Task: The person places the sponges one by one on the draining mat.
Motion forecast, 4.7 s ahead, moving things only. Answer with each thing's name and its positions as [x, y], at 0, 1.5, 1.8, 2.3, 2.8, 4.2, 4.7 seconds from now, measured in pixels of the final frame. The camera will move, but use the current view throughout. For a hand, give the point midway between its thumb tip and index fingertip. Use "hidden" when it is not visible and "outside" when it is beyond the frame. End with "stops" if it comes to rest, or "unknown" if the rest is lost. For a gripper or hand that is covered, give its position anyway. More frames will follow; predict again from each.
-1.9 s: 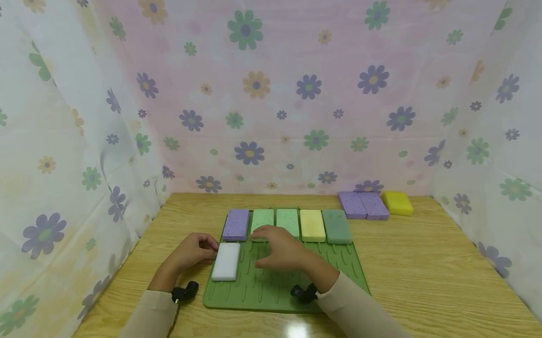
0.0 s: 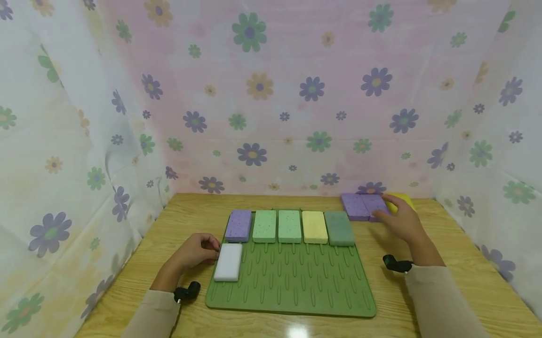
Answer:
bright yellow sponge: [403, 201] [405, 205] [404, 205] [410, 206] [401, 204] [347, 221] [330, 231]
right hand: [383, 203] [406, 215] [408, 216] [420, 216] [407, 214] [357, 234] [338, 233]

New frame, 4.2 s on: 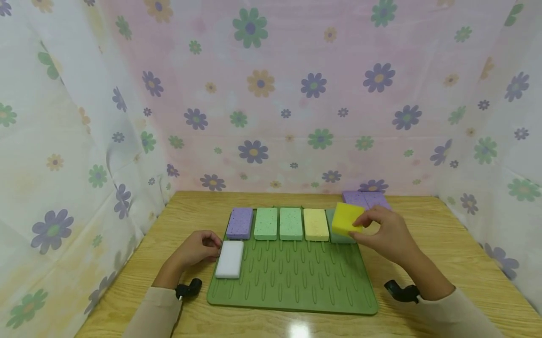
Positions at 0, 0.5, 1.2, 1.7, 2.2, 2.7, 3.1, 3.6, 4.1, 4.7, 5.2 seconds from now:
bright yellow sponge: [348, 219] [331, 229] [309, 234] [293, 240] [281, 244] [270, 245] [263, 252] [260, 257] stops
right hand: [359, 232] [340, 231] [320, 239] [304, 245] [291, 247] [279, 249] [271, 254] [268, 260] stops

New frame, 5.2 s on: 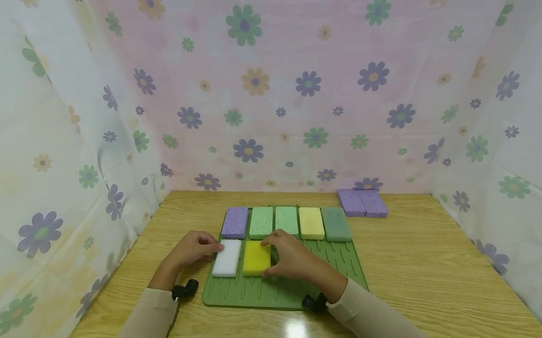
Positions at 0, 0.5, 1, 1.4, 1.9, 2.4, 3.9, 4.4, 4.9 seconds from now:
purple sponge: [373, 203] [373, 203] [373, 203] [373, 203] [373, 203] hidden [374, 203] [380, 211] [383, 223]
right hand: [265, 261] [271, 254] [296, 232] [315, 218] [337, 205] [354, 201] [375, 216] [380, 223] [388, 222]

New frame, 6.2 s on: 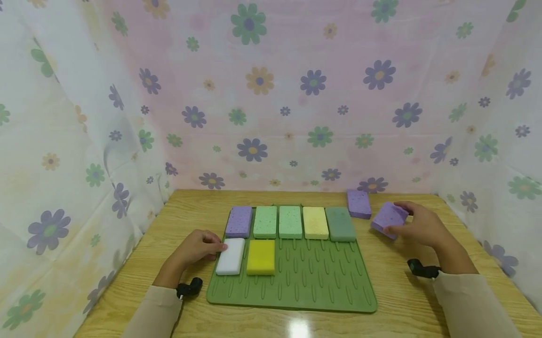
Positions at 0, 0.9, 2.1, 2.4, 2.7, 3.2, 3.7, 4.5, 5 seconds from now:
purple sponge: [390, 220] [375, 214] [336, 229] [331, 234] [323, 239] [310, 250] [299, 259] [293, 260] [292, 259]
right hand: [394, 216] [380, 212] [342, 231] [336, 237] [328, 243] [314, 256] [303, 265] [296, 266] [296, 265]

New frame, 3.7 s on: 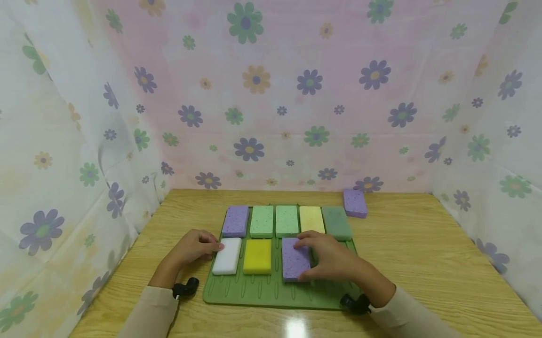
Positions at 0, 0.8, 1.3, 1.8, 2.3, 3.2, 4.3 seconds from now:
right hand: [300, 264] [293, 265] [293, 264] [298, 256] [314, 234] [343, 214] [359, 214]

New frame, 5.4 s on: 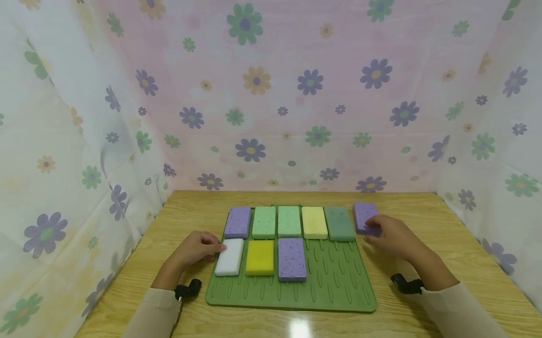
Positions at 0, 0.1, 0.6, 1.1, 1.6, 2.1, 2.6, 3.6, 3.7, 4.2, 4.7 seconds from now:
purple sponge: [367, 218] [368, 219] [370, 222] [371, 229] [379, 226] [370, 221] [355, 234] [325, 261] [323, 262] [321, 253] hidden
right hand: [370, 233] [370, 234] [378, 225] [380, 230] [387, 225] [380, 223] [365, 236] [336, 262] stops

